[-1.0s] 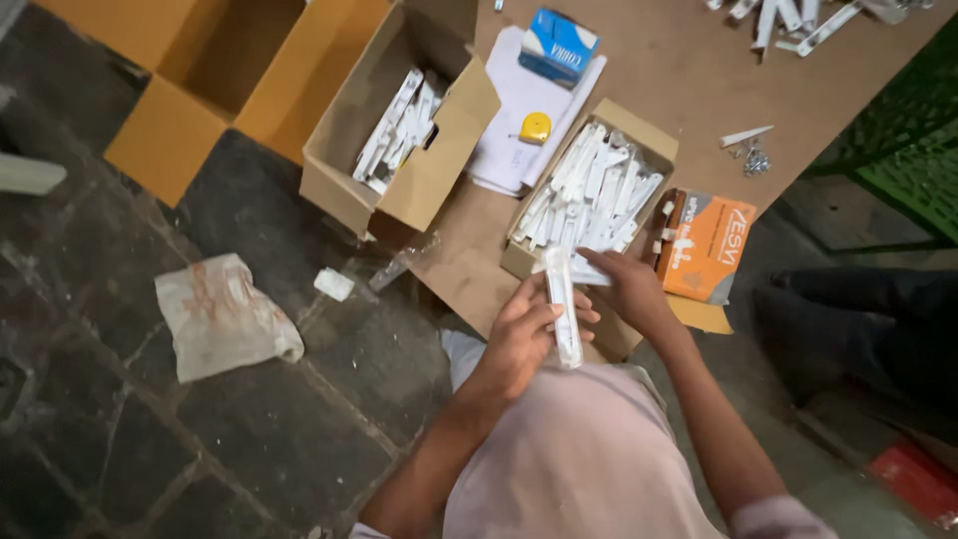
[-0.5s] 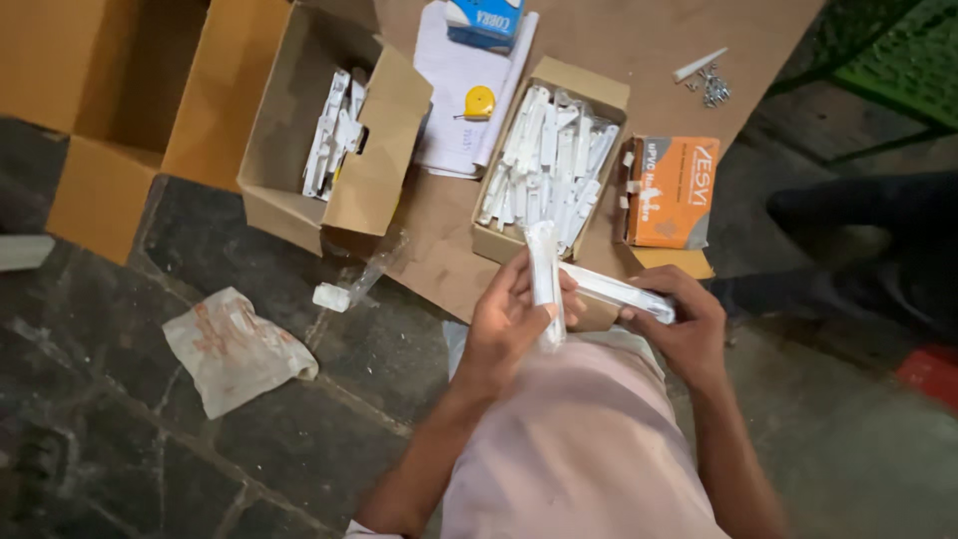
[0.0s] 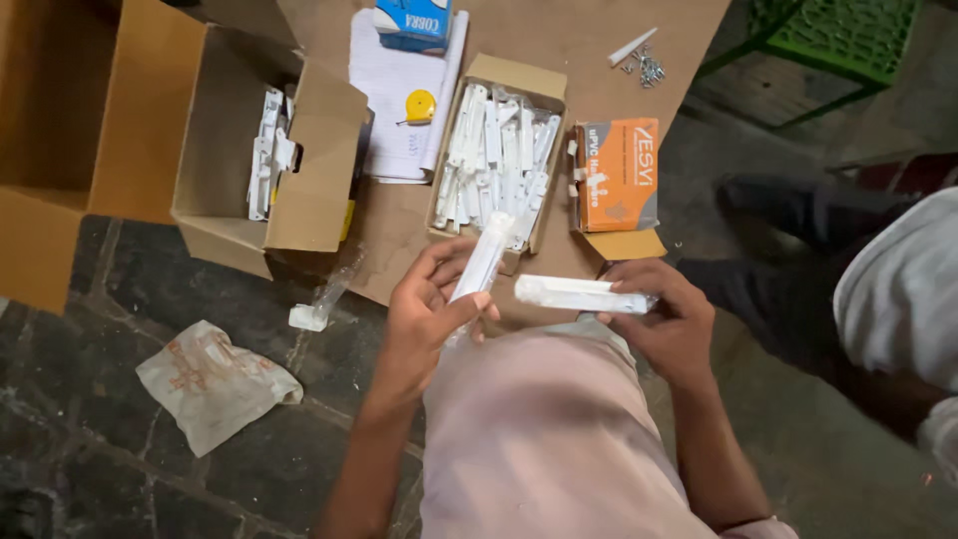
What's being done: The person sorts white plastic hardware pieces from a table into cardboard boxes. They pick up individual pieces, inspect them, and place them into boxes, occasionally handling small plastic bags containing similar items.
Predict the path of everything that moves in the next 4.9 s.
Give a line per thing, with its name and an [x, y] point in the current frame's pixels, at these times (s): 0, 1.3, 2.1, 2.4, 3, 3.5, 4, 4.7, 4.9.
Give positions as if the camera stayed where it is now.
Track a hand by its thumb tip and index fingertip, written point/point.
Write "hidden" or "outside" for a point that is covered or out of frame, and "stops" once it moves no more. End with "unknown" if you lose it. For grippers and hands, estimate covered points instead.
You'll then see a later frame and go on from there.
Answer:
white hardware piece in clear plastic bag: [479, 269] [543, 299] [503, 283] [467, 265] [68, 148] [283, 168] [271, 220] [260, 267] [154, 366]
white plastic hardware strip: [584, 295] [556, 343] [542, 311] [511, 282] [53, 142] hidden hidden hidden hidden
brown cardboard box with yellow and black side: [269, 153] [269, 153] [269, 153] [269, 153] [269, 153] [329, 195] [374, 176] [347, 208] [318, 216]
wrapped white hardware piece: hidden hidden hidden hidden hidden [220, 117] [247, 133] [262, 248] [135, 330]
left hand: [483, 295]/[476, 243] [516, 362]/[535, 291] [516, 336]/[514, 302] [475, 308]/[459, 273] [115, 141]/[26, 126] [300, 191]/[268, 166] [258, 155]/[238, 139] [275, 278]/[251, 265] [175, 356]/[163, 359]
right hand: [598, 315]/[616, 290] [575, 360]/[584, 326] [559, 317]/[578, 269] [546, 307]/[561, 242] [559, 290]/[558, 261] [537, 254]/[524, 237] [427, 234]/[440, 239] [419, 246]/[431, 259] [394, 252]/[408, 258]

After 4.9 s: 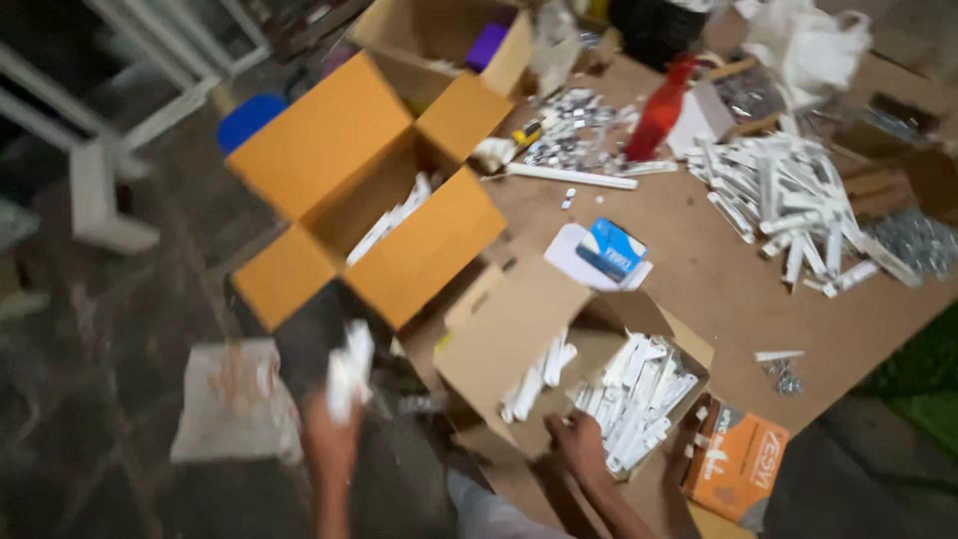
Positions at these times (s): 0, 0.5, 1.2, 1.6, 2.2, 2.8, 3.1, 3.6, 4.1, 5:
white hardware piece in clear plastic bag: [343, 385] [484, 269] hidden hidden [572, 372] outside outside [578, 444] hidden hidden
brown cardboard box with yellow and black side: [524, 359] [512, 314] [534, 321] [514, 297] stops
wrapped white hardware piece: [359, 352] [495, 260] hidden hidden hidden hidden hidden hidden hidden hidden
left hand: [363, 388]/[349, 383] [485, 290]/[463, 274] [531, 372]/[529, 355] [489, 278]/[478, 280] [574, 373]/[542, 344] outside/[619, 528] outside/[635, 524] [560, 463]/[540, 432] [536, 344]/[526, 327] [633, 373]/[629, 338]
right hand: [549, 420]/[553, 432] [588, 482]/[575, 479] [656, 493]/[656, 480] [632, 493]/[633, 476] [693, 537]/[694, 498] outside/[749, 519] outside/[744, 520] outside/[682, 505] outside/[658, 518] [640, 507]/[645, 488]

